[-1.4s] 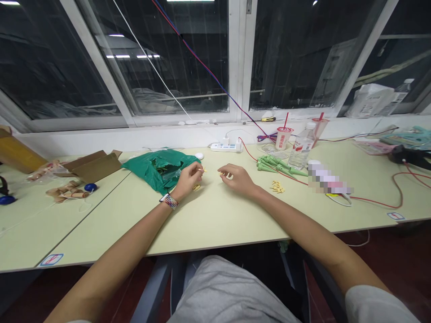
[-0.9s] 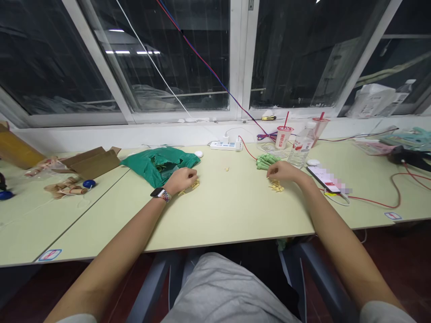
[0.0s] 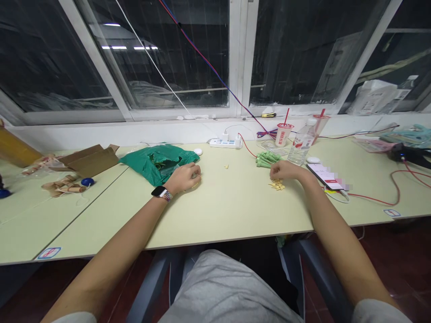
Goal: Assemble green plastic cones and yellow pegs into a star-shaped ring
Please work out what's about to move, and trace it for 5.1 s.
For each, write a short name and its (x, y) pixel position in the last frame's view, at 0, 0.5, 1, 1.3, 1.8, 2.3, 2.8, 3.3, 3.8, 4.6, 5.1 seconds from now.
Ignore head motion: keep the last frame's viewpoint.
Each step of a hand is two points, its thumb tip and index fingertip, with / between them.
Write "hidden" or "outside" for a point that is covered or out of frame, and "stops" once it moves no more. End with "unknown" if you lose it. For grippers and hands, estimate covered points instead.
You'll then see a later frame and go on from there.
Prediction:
small yellow peg: (227, 167) (227, 167) (227, 167) (222, 170) (212, 177) (212, 178) (215, 177) (211, 172) stops
left hand: (199, 177)/(199, 176) (202, 178)/(199, 180) (201, 174)/(196, 180) (201, 174)/(201, 177) (210, 179)/(212, 178) (211, 178)/(212, 180) (213, 175)/(210, 183) (209, 168)/(205, 180) stops
right hand: (274, 178)/(273, 179) (274, 175)/(274, 177) (242, 169)/(238, 167) (225, 169)/(224, 168) (212, 181)/(214, 176) (209, 180)/(214, 179) (213, 180)/(217, 177) (211, 175)/(215, 173) stops

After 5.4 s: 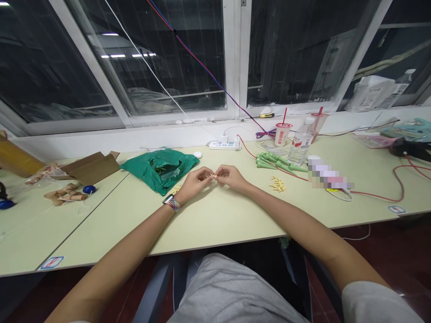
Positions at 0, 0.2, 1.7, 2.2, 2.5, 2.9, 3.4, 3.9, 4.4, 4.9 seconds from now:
left hand: (215, 176)/(214, 177) (214, 176)/(212, 176) (201, 179)/(205, 176) (205, 184)/(208, 184) (203, 186)/(206, 179) (201, 183)/(206, 177) (201, 184)/(206, 179) (201, 183)/(206, 179) (199, 178)/(203, 174) (228, 182)/(227, 185)
right hand: (212, 179)/(216, 177) (215, 180)/(217, 177) (266, 180)/(262, 172) (270, 181)/(265, 181) (267, 184)/(262, 177) (270, 181)/(263, 178) (270, 180)/(264, 178) (271, 180)/(266, 180) (263, 186)/(262, 189) (242, 181)/(250, 186)

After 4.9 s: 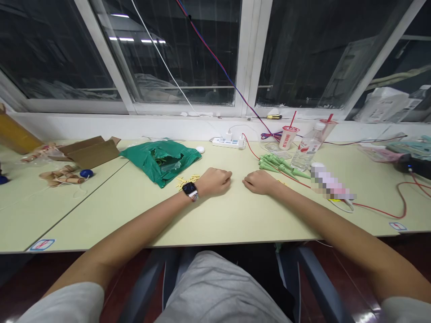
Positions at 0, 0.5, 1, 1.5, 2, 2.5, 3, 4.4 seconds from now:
green plastic cone: hidden hidden (264, 164) (245, 160) (213, 155) (192, 149) (195, 151) (221, 170)
left hand: (229, 181)/(227, 184) (230, 183)/(228, 187) (230, 183)/(229, 187) (232, 171)/(232, 159) (215, 158)/(213, 146) (194, 149)/(190, 150) (197, 151)/(193, 150) (222, 173)/(221, 163)
right hand: (243, 182)/(250, 187) (262, 166)/(260, 163) (265, 169)/(261, 164) (243, 161)/(247, 155) (219, 157)/(222, 154) (200, 188)/(196, 181) (202, 188)/(198, 186) (225, 170)/(224, 169)

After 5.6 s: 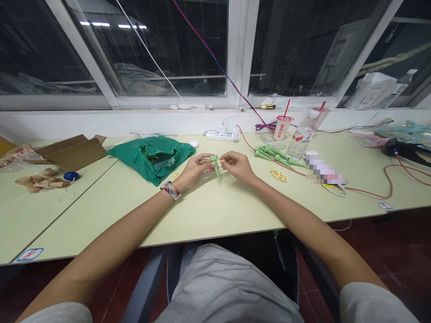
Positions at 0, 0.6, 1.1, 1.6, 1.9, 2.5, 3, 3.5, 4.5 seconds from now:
small yellow peg: hidden hidden hidden hidden hidden hidden hidden (235, 167) (225, 166)
right hand: (220, 162)/(220, 162) (219, 161)/(222, 160) (218, 165)/(222, 164) (217, 164)/(221, 163) (214, 162)/(219, 162) (271, 166)/(273, 167) (270, 172)/(272, 171) (238, 170)/(235, 167) (227, 168)/(225, 169)

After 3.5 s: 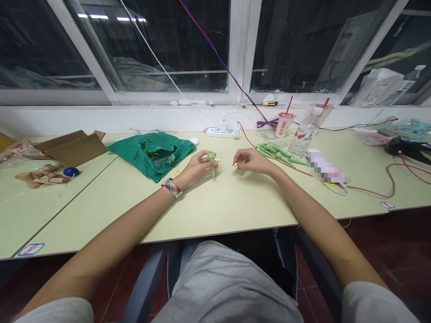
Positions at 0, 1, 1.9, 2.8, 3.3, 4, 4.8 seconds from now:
small yellow peg: (218, 160) (219, 163) (218, 165) (224, 165) (219, 166) (218, 163) (225, 168)
small yellow peg: (235, 164) (225, 163) (221, 165) (227, 164) (221, 165) (223, 162) (228, 167)
left hand: (218, 164)/(213, 156) (221, 167)/(216, 161) (222, 167)/(218, 163) (222, 170)/(219, 162) (221, 169)/(219, 168) (222, 163)/(214, 160) (226, 170)/(220, 161)
right hand: (239, 167)/(235, 164) (227, 165)/(225, 166) (226, 166)/(220, 169) (225, 159)/(226, 162) (227, 166)/(222, 169) (224, 163)/(225, 160) (224, 156)/(226, 169)

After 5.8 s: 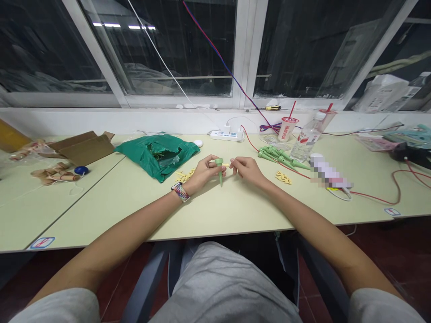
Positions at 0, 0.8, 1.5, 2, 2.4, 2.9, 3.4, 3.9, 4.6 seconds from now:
left hand: (227, 167)/(221, 163) (229, 169)/(223, 166) (230, 171)/(222, 161) (231, 171)/(223, 163) (231, 172)/(223, 163) (231, 171)/(222, 162) (229, 170)/(226, 164) (229, 171)/(230, 171) (228, 171)/(227, 173)

